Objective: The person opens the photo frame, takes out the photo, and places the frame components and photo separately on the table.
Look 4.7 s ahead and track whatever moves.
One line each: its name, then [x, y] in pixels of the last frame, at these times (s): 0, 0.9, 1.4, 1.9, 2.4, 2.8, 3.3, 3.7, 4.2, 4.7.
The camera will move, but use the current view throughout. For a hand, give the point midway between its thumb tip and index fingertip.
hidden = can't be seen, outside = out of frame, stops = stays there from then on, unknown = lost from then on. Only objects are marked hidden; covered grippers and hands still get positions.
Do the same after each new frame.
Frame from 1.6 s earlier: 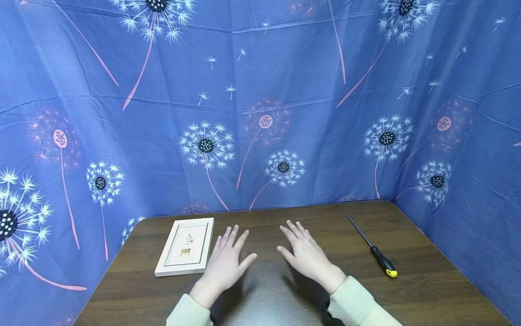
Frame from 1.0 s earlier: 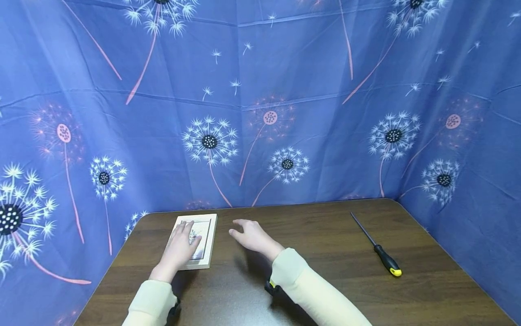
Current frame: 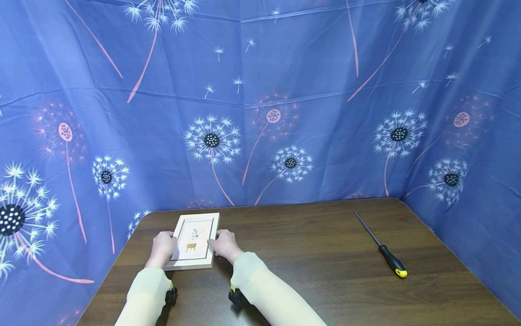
white wooden photo frame: [193, 240] [195, 241] [196, 242] [200, 244] [203, 246] [208, 249] [214, 252] [221, 254] [230, 257] [237, 260]
left hand: [178, 241] [179, 240] [181, 242] [183, 244] [187, 246] [191, 248] [197, 251] [204, 253] [212, 256] [220, 260]

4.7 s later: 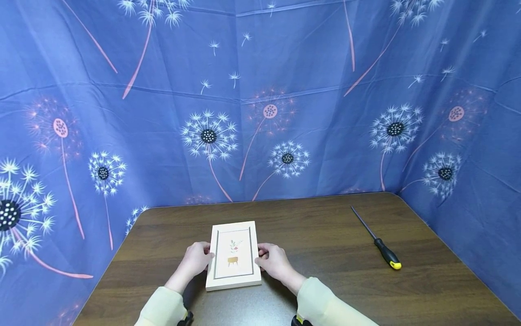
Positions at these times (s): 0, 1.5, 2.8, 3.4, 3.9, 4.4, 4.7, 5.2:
white wooden photo frame: [234, 254] [261, 261] [281, 262] [283, 263] [283, 262] [283, 261] stops
left hand: [218, 255] [246, 264] [263, 269] [265, 270] [266, 268] [266, 268] [267, 267] [264, 258]
right hand: [263, 258] [291, 265] [312, 266] [314, 268] [314, 268] [313, 262] [312, 259] [310, 251]

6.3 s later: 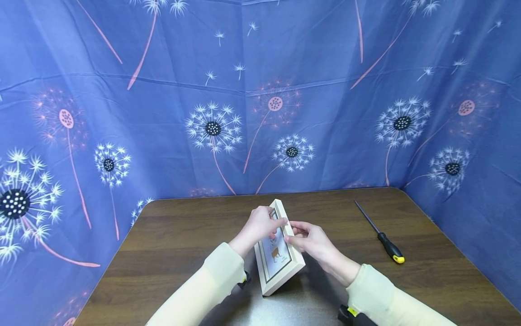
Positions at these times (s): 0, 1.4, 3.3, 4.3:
left hand: [288, 219] [278, 211] [287, 204] [272, 206]
right hand: [295, 233] [286, 239] [286, 249] [303, 244]

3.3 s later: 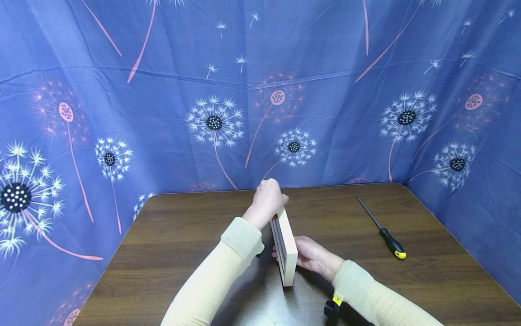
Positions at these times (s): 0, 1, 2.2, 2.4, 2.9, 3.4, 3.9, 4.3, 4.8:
left hand: [289, 200] [274, 202] [268, 218] [269, 224] [268, 229] [265, 227] [267, 229] stops
right hand: [288, 244] [305, 240] [312, 240] [312, 241] [310, 241] [308, 239] [309, 241] [309, 244] [310, 245]

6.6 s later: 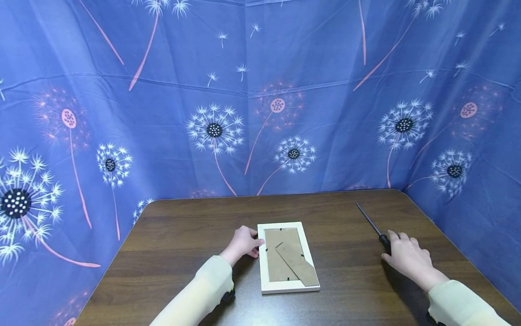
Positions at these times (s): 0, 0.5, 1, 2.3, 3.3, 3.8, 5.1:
black and yellow screwdriver: [382, 236] [382, 236] [382, 236] [384, 237] [369, 221] [364, 219] [342, 228]

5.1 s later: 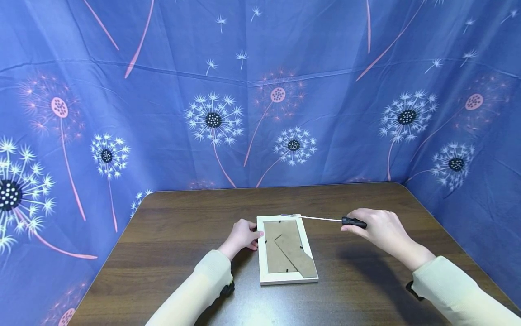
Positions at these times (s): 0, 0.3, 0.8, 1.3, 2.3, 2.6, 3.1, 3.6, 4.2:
black and yellow screwdriver: [341, 221] [336, 224] [328, 230] [322, 233] [318, 229] [316, 227] [312, 221] [307, 216] [300, 214]
right hand: [355, 228] [350, 231] [342, 236] [335, 239] [331, 235] [330, 232] [326, 224] [320, 220] [313, 218]

